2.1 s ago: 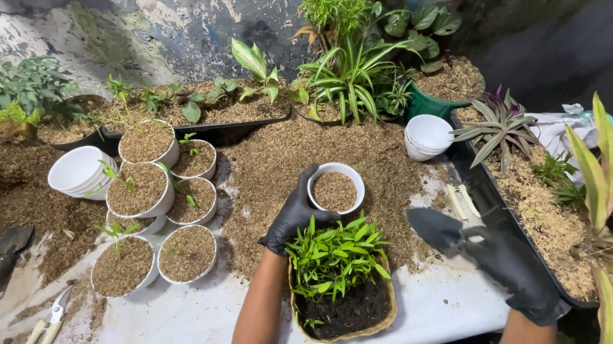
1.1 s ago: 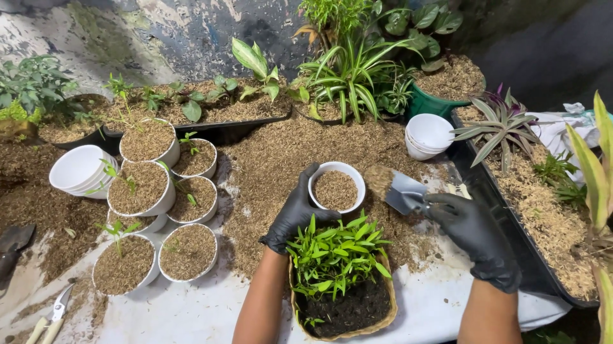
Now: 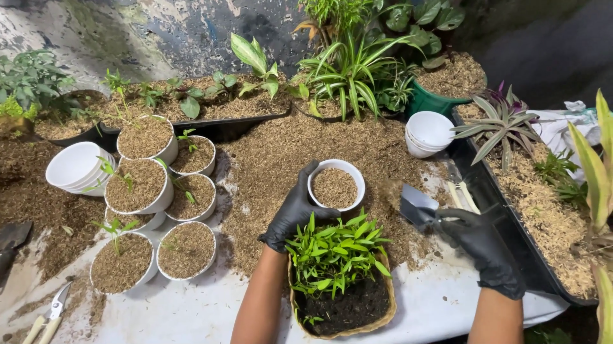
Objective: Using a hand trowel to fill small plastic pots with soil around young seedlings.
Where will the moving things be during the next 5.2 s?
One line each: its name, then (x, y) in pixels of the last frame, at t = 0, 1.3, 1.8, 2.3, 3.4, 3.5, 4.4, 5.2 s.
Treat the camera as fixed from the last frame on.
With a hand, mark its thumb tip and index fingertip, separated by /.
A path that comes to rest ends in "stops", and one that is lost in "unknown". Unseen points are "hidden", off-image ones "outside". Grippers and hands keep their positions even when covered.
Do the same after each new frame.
black hand trowel: (421, 210) (424, 203) (410, 157) (390, 152) (357, 137) (348, 143) (330, 149) (333, 140)
right hand: (441, 224)/(436, 214) (443, 217)/(440, 205) (422, 186)/(423, 170) (367, 167)/(371, 157) (354, 146)/(366, 162) (339, 154)/(353, 165) (323, 159)/(329, 162) (326, 149)/(335, 156)

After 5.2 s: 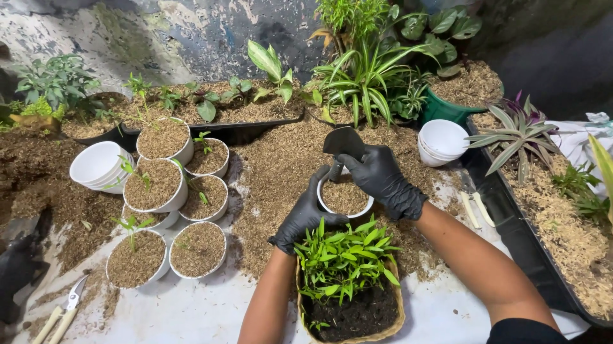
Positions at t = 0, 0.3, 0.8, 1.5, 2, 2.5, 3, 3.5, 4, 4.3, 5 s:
black hand trowel: (343, 147) (338, 158) (344, 176) (378, 176) (389, 162) (372, 163) (358, 159) (368, 145) (366, 144) (363, 143) (343, 145)
right hand: (336, 156)/(345, 162) (323, 169)/(329, 176) (335, 183)/(343, 189) (359, 180)/(359, 175) (372, 157)/(376, 152) (365, 169)/(368, 168) (353, 169)/(356, 168) (365, 161)/(376, 172) (366, 158)/(373, 169) (356, 157)/(367, 170) (339, 160)/(353, 171)

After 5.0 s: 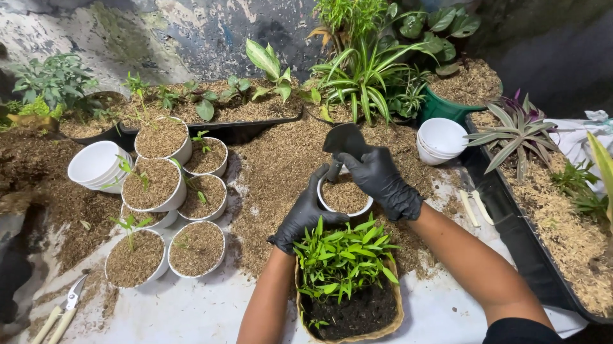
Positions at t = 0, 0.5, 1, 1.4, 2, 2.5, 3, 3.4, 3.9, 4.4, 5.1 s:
black hand trowel: (343, 144) (330, 169) (342, 185) (361, 180) (378, 178) (384, 167) (376, 154) (374, 150) (365, 157) (344, 165) (343, 156)
right hand: (340, 159)/(353, 170) (328, 180)/(335, 185) (330, 194)/(339, 198) (349, 185)/(352, 188) (356, 179)/(357, 178) (383, 179)/(388, 183) (369, 165)/(372, 170) (373, 164)/(378, 169) (362, 167)/(368, 173) (338, 175)/(343, 181) (341, 165)/(348, 170)

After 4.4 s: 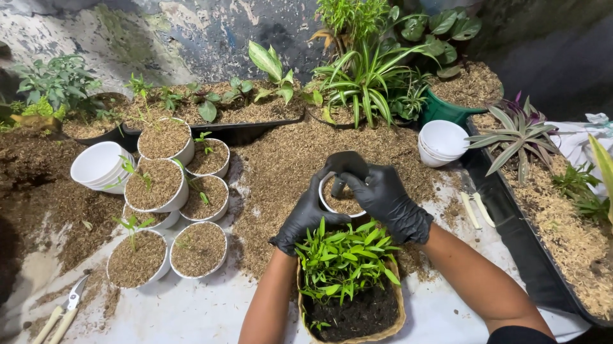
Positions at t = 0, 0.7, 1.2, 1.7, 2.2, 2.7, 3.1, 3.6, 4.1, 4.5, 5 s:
black hand trowel: (346, 166) (344, 157) (351, 146) (332, 157) (342, 173) (360, 170) (378, 165) (438, 132) (463, 217) (435, 210) (411, 194)
right hand: (339, 176)/(345, 182) (342, 166)/(349, 171) (345, 158)/(359, 168) (323, 167)/(330, 174) (335, 180)/(338, 191) (352, 180)/(357, 183) (357, 177)/(364, 172) (406, 161)/(396, 169) (472, 237)/(475, 238) (444, 221)/(442, 222) (431, 213)/(428, 202)

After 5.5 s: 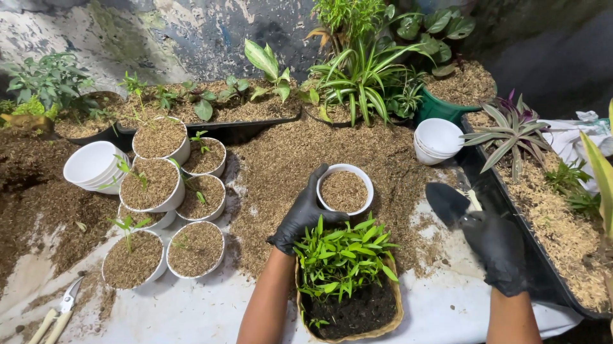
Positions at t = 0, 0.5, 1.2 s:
black hand trowel: (450, 206) (424, 215) (400, 185)
right hand: (466, 221)/(463, 219) (435, 228)/(435, 226) (418, 206)/(422, 194)

